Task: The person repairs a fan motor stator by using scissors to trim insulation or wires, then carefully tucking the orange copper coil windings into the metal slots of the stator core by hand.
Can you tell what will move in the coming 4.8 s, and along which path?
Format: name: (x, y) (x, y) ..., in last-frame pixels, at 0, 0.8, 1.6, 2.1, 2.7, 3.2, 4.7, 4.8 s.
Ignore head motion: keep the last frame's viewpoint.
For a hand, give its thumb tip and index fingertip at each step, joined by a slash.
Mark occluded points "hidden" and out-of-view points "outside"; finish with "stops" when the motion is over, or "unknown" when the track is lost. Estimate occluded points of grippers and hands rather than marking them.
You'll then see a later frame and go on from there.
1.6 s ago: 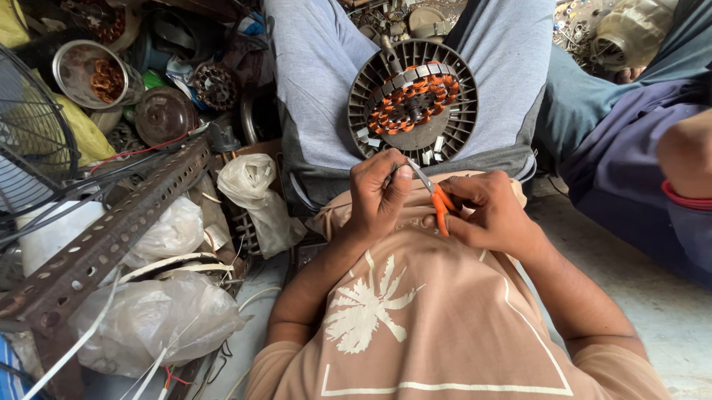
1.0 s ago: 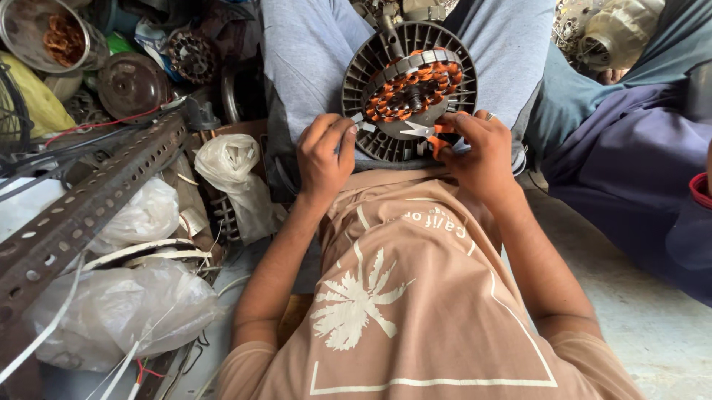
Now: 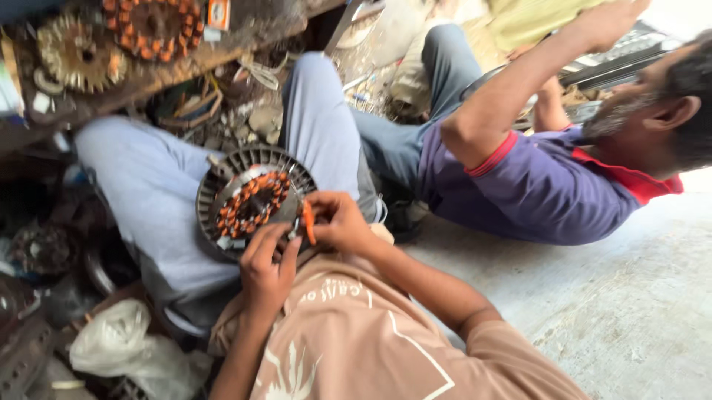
orange-handled scissors: (306, 213) (330, 217) (322, 243) (315, 253) (320, 252) (322, 249) (318, 206) (325, 206)
left hand: (297, 236)/(288, 224) (293, 230)/(294, 233) (280, 230)/(282, 230) (280, 231)/(281, 229) (283, 232)/(284, 231) (282, 230)/(284, 231) (270, 227)/(264, 224) (296, 227)/(287, 217)
right hand: (305, 232)/(300, 209) (313, 234)/(318, 212) (322, 260)/(319, 242) (317, 284)/(308, 255) (324, 282)/(313, 256) (330, 272)/(329, 254) (315, 208)/(317, 192) (313, 212)/(318, 196)

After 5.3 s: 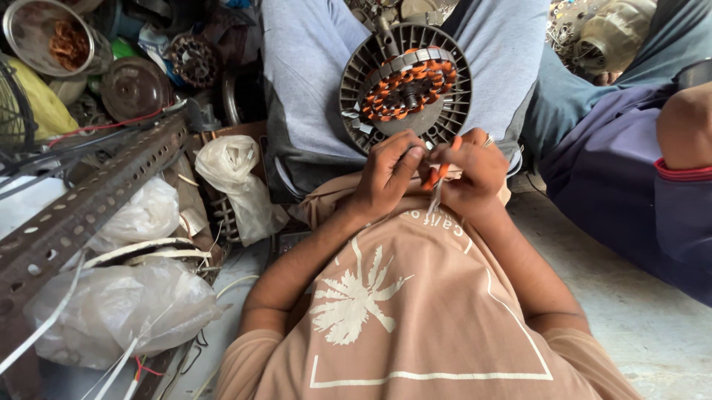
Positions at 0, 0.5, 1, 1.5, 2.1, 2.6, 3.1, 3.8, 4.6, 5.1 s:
orange-handled scissors: (442, 174) (440, 184) (431, 185) (434, 183) (449, 167) (427, 148) (422, 152) (419, 153) (464, 159) (440, 173)
small white insulation piece: (427, 147) (426, 161) (417, 152) (414, 143) (397, 141) (362, 114) hidden hidden hidden hidden
left hand: (418, 148)/(421, 156) (422, 155)/(416, 151) (417, 152)/(412, 147) (416, 148)/(413, 150) (399, 140)/(396, 141) (360, 112)/(353, 113) (369, 117)/(360, 118) (401, 143)/(390, 140) (424, 165)/(420, 158) (408, 156)/(408, 160)
right hand: (421, 163)/(436, 157) (427, 213)/(432, 185) (423, 213)/(426, 188) (430, 209)/(439, 194) (436, 180)/(448, 173) (440, 155)/(434, 133) (435, 158)/(424, 138) (432, 159)/(423, 137) (428, 168)/(454, 162) (416, 184)/(429, 163)

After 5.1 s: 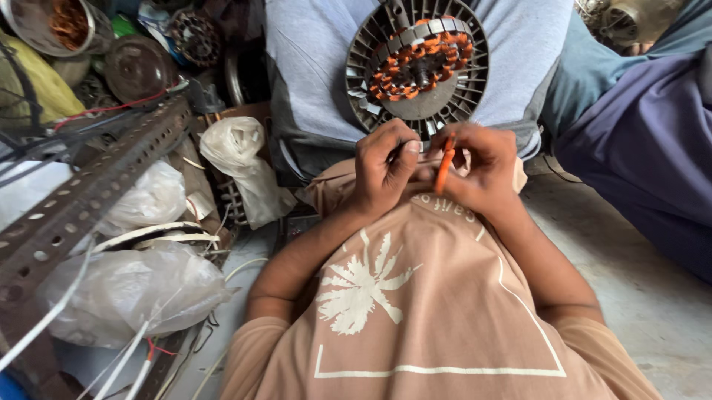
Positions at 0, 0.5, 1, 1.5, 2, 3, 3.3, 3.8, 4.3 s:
orange-handled scissors: (447, 159) (429, 180) (433, 178) (470, 130) (436, 133) (448, 157) (465, 140) (454, 143) (434, 172)
small white insulation piece: (422, 147) (415, 144) (415, 141) (369, 107) (358, 95) hidden hidden hidden hidden
small white insulation piece: hidden hidden hidden hidden hidden hidden (428, 149) (428, 143) (419, 134)
left hand: (413, 141)/(414, 145) (409, 142)/(411, 141) (413, 144)/(414, 146) (367, 111)/(366, 108) (354, 95)/(351, 89) (425, 150)/(429, 160) (425, 153)/(420, 146) (422, 140)/(422, 144) (414, 135)/(412, 136)
right hand: (422, 171)/(436, 149) (417, 210)/(419, 181) (424, 204)/(442, 191) (450, 138)/(467, 123) (453, 142)/(446, 120) (430, 169)/(439, 150) (434, 157)/(449, 134) (431, 152)/(446, 136) (421, 201)/(433, 179)

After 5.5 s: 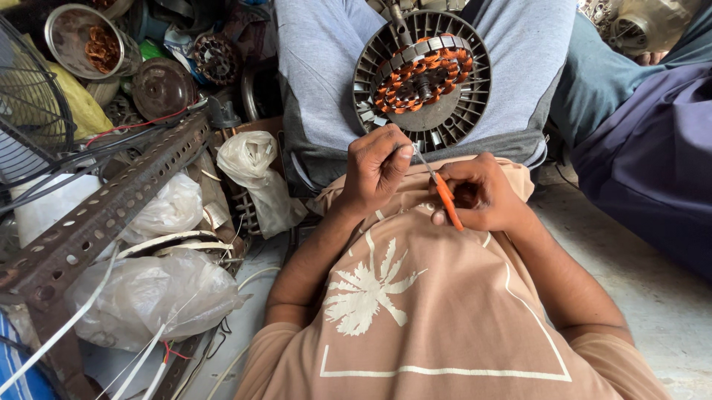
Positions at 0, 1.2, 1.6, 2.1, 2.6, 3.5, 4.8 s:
orange-handled scissors: (438, 184) (444, 174) (443, 180) (444, 175) (450, 166) (437, 183) (439, 177)
right hand: (435, 219)/(439, 198) (456, 196)/(457, 184) (440, 211)/(447, 192) (441, 205)/(457, 193) (447, 192)/(458, 179) (431, 213)/(437, 195) (438, 200)/(451, 187)

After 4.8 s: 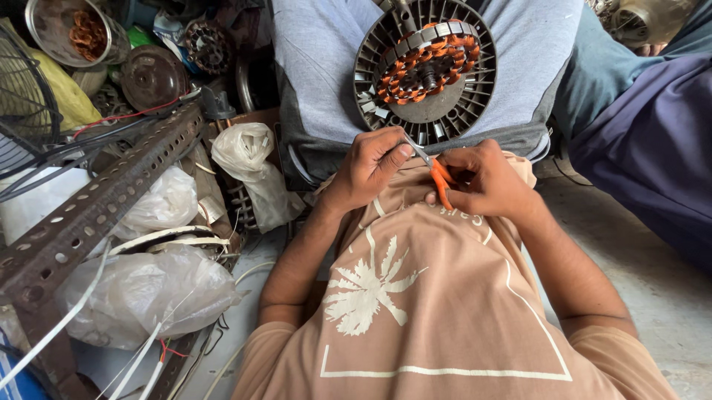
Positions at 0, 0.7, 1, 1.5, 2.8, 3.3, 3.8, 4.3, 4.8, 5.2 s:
orange-handled scissors: (436, 171) (430, 140) (424, 141) (431, 139) (475, 125) (466, 122) (437, 165) (429, 172) (433, 176) (438, 169)
small white insulation piece: (405, 138) (366, 89) (363, 94) hidden hidden hidden hidden hidden hidden hidden
small white insulation piece: hidden hidden hidden hidden (428, 132) (431, 144) (413, 140) (409, 142) (408, 144) (406, 135)
left hand: (411, 147)/(399, 153) (361, 92)/(360, 83) (350, 95)/(352, 82) (373, 107)/(374, 100) (424, 134)/(420, 126) (427, 158)/(423, 151) (409, 138)/(404, 137) (405, 142)/(396, 148) stops
right hand: (435, 195)/(448, 182) (450, 148)/(438, 125) (445, 153)/(430, 119) (437, 148)/(433, 124) (453, 136)/(462, 126) (435, 148)/(450, 130) (418, 185)/(427, 164) (418, 201)/(430, 180) (425, 207)/(440, 187) (438, 191)/(449, 180)

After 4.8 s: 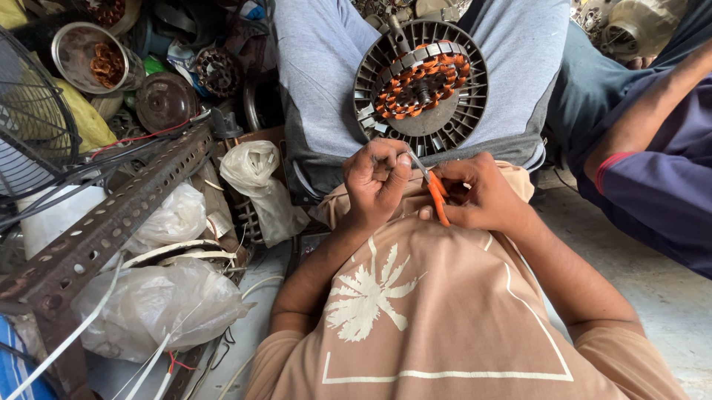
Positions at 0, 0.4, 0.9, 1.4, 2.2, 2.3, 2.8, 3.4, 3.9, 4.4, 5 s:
orange-handled scissors: (433, 184) (438, 178) (452, 141) (422, 155) (451, 144) (459, 141) (453, 149) (430, 183) (433, 184) (432, 184) (454, 170)
small white insulation piece: (408, 153) (406, 145) (365, 111) (366, 107) hidden hidden hidden hidden hidden hidden hidden
small white insulation piece: hidden hidden hidden hidden hidden hidden (426, 161) (415, 152) (414, 153) (416, 153) (399, 145)
left hand: (406, 156)/(395, 163) (406, 153)/(396, 158) (364, 116)/(359, 114) (357, 117)/(357, 108) (402, 144)/(397, 134) (424, 157)/(422, 145) (419, 157)/(417, 164) (411, 144)/(407, 148) (414, 147)/(409, 151) (413, 145)/(410, 148) (399, 138)/(396, 142)
right hand: (426, 215)/(440, 195) (438, 199)/(449, 188) (460, 148)/(459, 131) (441, 160)/(425, 134) (435, 154)/(442, 134) (435, 166)/(443, 139) (431, 173)/(442, 142) (419, 212)/(429, 192) (424, 215)/(432, 195) (423, 212)/(439, 194) (439, 184)/(454, 177)

